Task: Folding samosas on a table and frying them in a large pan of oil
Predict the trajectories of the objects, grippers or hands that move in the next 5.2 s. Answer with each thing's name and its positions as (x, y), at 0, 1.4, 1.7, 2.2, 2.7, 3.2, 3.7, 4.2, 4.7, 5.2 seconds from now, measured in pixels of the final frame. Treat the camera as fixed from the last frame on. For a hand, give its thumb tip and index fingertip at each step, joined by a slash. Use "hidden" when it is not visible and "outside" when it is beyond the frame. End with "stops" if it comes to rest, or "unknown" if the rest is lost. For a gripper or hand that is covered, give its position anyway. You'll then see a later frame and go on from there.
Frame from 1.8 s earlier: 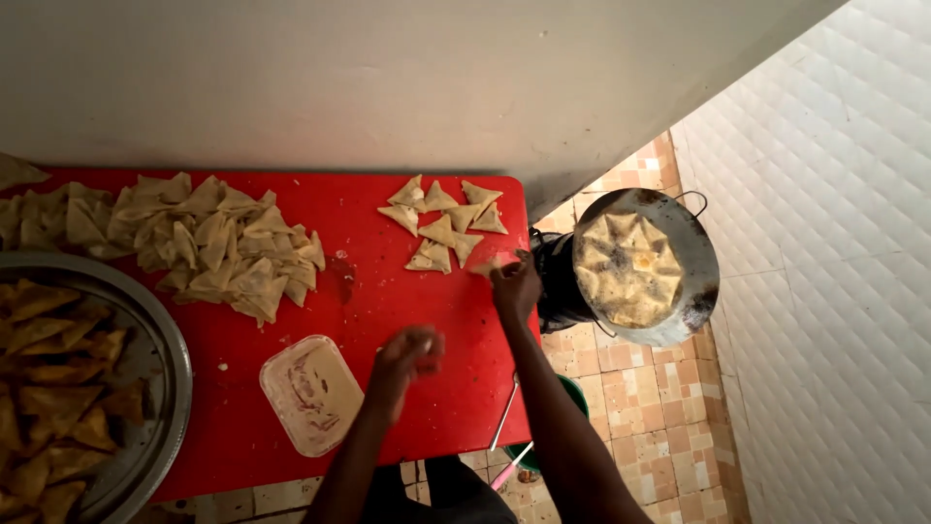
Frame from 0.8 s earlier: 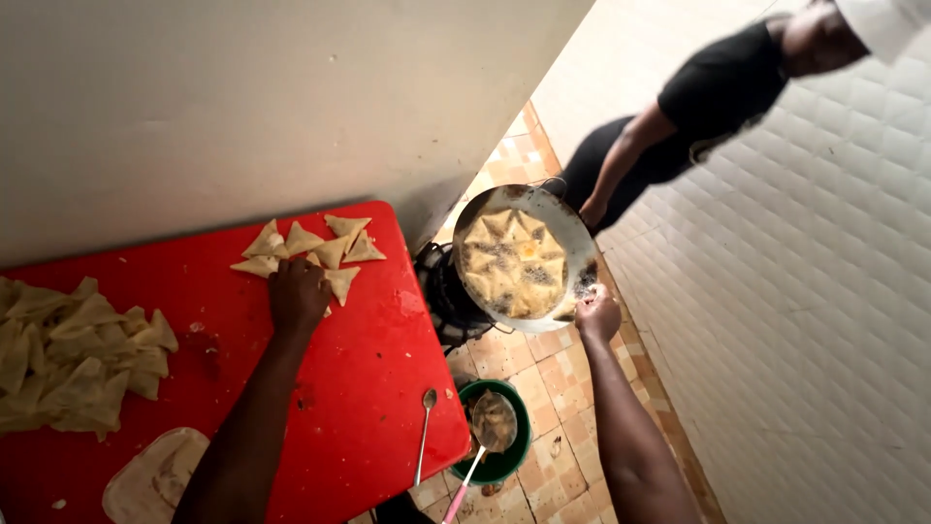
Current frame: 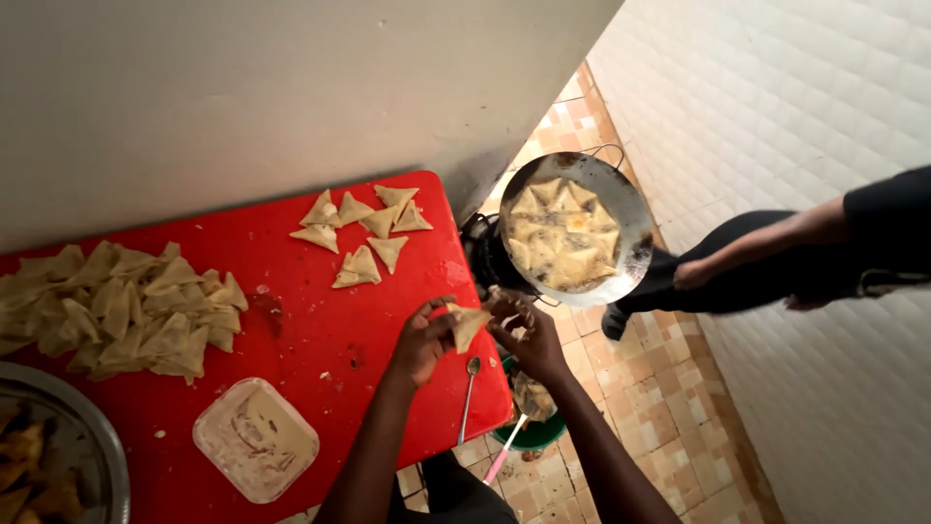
plastic tub of flour paste: (256, 440) (256, 440) (256, 440) (209, 468) (185, 485) stops
raw samosa: hidden hidden hidden hidden hidden hidden hidden hidden (381, 254) (419, 281)
raw samosa: (351, 272) (351, 272) (351, 272) (351, 272) (351, 272) (351, 272) (351, 272) (351, 272) (354, 277) (347, 295)
left hand: (456, 314)/(451, 298) (333, 503)/(334, 504) (251, 498)/(240, 493) (195, 506)/(185, 492) (76, 464)/(42, 451) (90, 491)/(76, 469) (214, 407)/(210, 389) (329, 338)/(321, 326) (333, 297)/(335, 290) (349, 313)/(341, 310)
right hand: (489, 324)/(497, 292) (465, 397)/(454, 373) (368, 413)/(371, 400) (281, 455)/(285, 446) (203, 360)/(224, 344) (183, 342)/(193, 325) (394, 296)/(387, 287) (394, 278)/(395, 259) (382, 257)/(391, 234) (378, 300)/(380, 282)

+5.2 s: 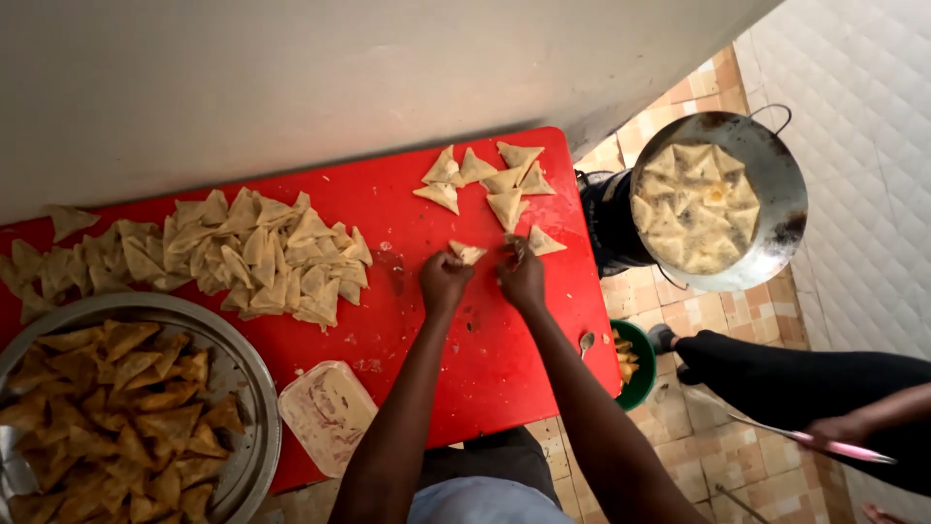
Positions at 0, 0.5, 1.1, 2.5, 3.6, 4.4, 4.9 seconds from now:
raw samosa: (465, 253) (539, 302) (578, 301) stops
raw samosa: hidden hidden hidden hidden (405, 291) (516, 262) (516, 262)
raw samosa: hidden hidden hidden hidden (300, 309) (488, 309) (494, 299)
left hand: (467, 272)/(459, 269) (518, 317)/(516, 298) (482, 347)/(482, 328) (292, 373)/(220, 351) (280, 314)/(271, 317) (482, 330)/(474, 289) (393, 350)/(378, 319)
right hand: (499, 262)/(501, 243) (551, 319)/(556, 303) (607, 322)/(611, 315) (413, 356)/(409, 331) (417, 290)/(425, 277) (493, 297)/(497, 291) (473, 272)/(481, 257)

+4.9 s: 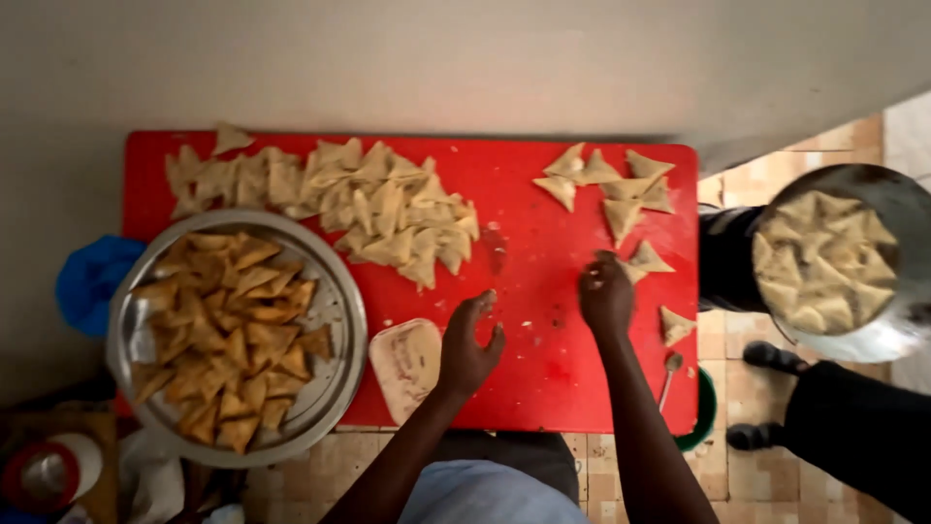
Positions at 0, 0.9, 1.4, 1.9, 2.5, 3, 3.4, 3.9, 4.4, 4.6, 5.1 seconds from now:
raw samosa: (592, 305) (606, 292) stops
raw samosa: hidden (544, 231) (589, 258) stops
raw samosa: hidden hidden (479, 227) (584, 313) stops
raw samosa: hidden hidden hidden hidden hidden (515, 217) (619, 277) (639, 334) (637, 324) (636, 320) (634, 310)
raw samosa: hidden hidden hidden hidden hidden hidden (572, 280) (574, 282) (614, 342) (639, 341) (639, 341)
left hand: (497, 325)/(493, 292) (427, 207)/(419, 192) (468, 232)/(468, 229) (532, 332)/(534, 320) (430, 278)/(429, 267) (465, 218)/(472, 183) (553, 297)/(546, 273) (573, 293)/(563, 277) (537, 373)/(535, 362) (523, 375)/(524, 363) (462, 349)/(466, 340)
right hand: (577, 273)/(588, 261) (554, 233)/(566, 209) (576, 305)/(580, 298) (590, 310)/(598, 297) (461, 212)/(473, 196) (526, 227)/(540, 207) (625, 282)/(644, 268) (638, 322)/(650, 308) (624, 345)/(626, 330) (646, 319)/(656, 300) (453, 256)/(465, 232)

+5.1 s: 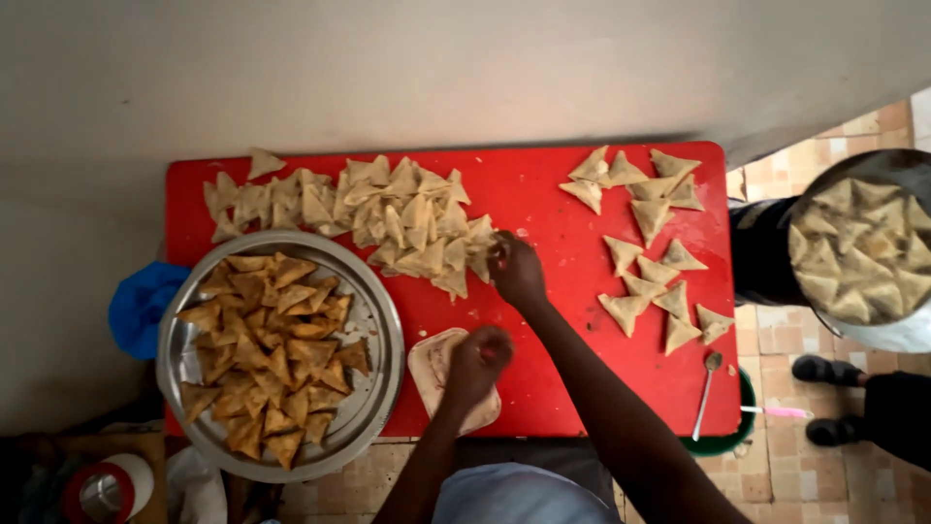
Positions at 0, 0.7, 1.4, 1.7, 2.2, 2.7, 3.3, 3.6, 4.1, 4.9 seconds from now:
raw samosa: hidden (428, 261) (500, 298) (560, 305) (588, 280) (586, 284) (584, 292) stops
raw samosa: hidden hidden hidden hidden hidden hidden (475, 236) (531, 301) (638, 345) (649, 352)
left hand: (504, 350)/(508, 341) (426, 272)/(406, 246) (503, 310)/(487, 287) (537, 290)/(538, 289) (585, 278)/(576, 266) (555, 314)/(550, 295) (447, 283)/(437, 270) (516, 294)/(519, 291) (600, 359)/(589, 335) (484, 237)/(485, 222)
right hand: (487, 259)/(496, 235) (510, 275)/(517, 255) (512, 303)/(520, 287) (570, 308)/(585, 285) (636, 284)/(648, 268) (547, 265)/(549, 249) (479, 253)/(488, 231) (538, 309)/(549, 297) (646, 348)/(662, 330) (501, 253)/(512, 243)

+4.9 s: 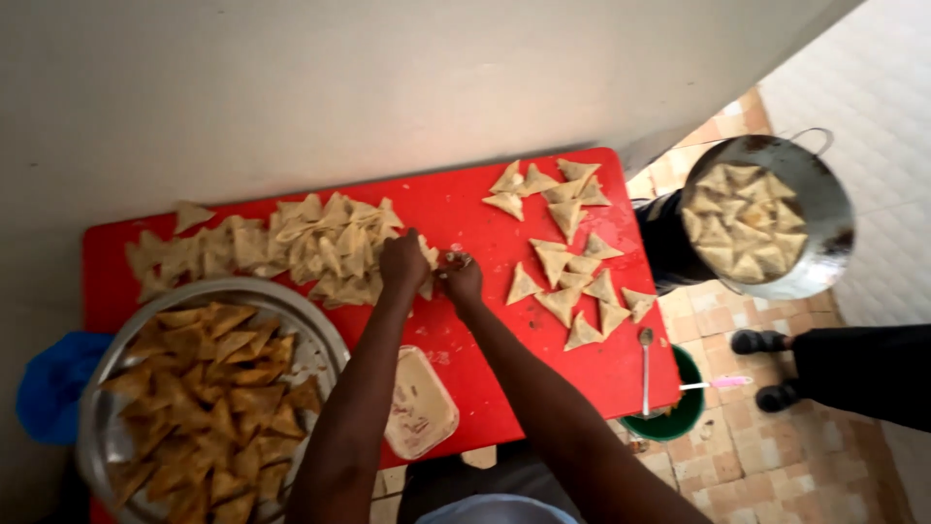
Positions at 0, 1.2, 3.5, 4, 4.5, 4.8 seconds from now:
plastic tub of flour paste: (415, 402) (415, 402) (415, 402) (415, 402) (424, 369) (463, 365)
raw samosa: (428, 256) (501, 266) (513, 285) stops
left hand: (416, 255)/(416, 241) (491, 255)/(483, 256) (369, 523)/(314, 484) outside outside outside
right hand: (436, 269)/(445, 258) (510, 260)/(514, 239) (602, 443)/(592, 390) (510, 473)/(500, 451) (478, 401)/(473, 396) (501, 409)/(505, 390)

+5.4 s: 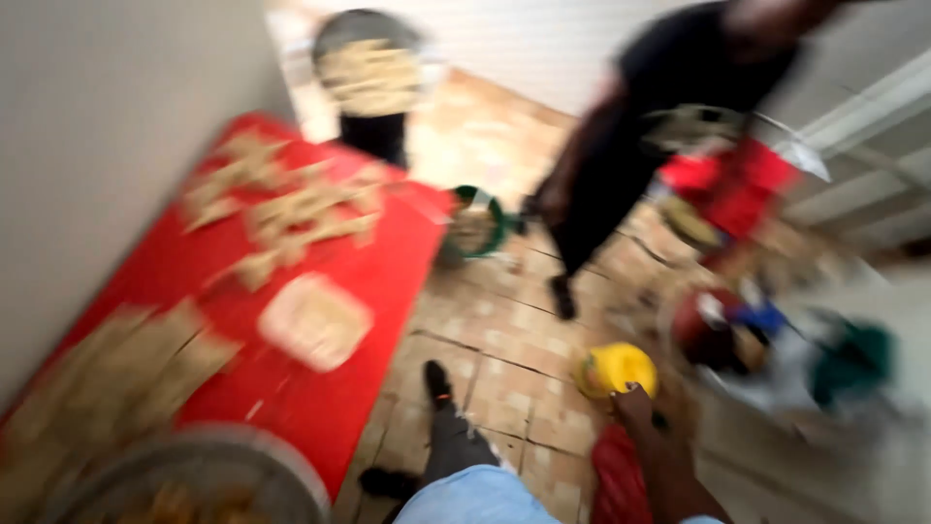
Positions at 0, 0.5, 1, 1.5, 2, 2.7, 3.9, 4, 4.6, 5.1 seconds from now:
raw samosa: (269, 254) (269, 254) (269, 254) (269, 254) (264, 257) (254, 237) (247, 228) stops
raw samosa: hidden hidden hidden hidden hidden hidden (204, 333) (211, 333) (261, 283) (265, 249)
right hand: (610, 390)/(624, 381) (568, 404)/(564, 392) (439, 249)/(436, 242) (343, 284)/(322, 251) (270, 255)/(251, 233) (249, 231)/(247, 226) (262, 226)/(257, 217) (257, 249)/(254, 242) (254, 279)/(248, 268) (236, 325)/(233, 313)

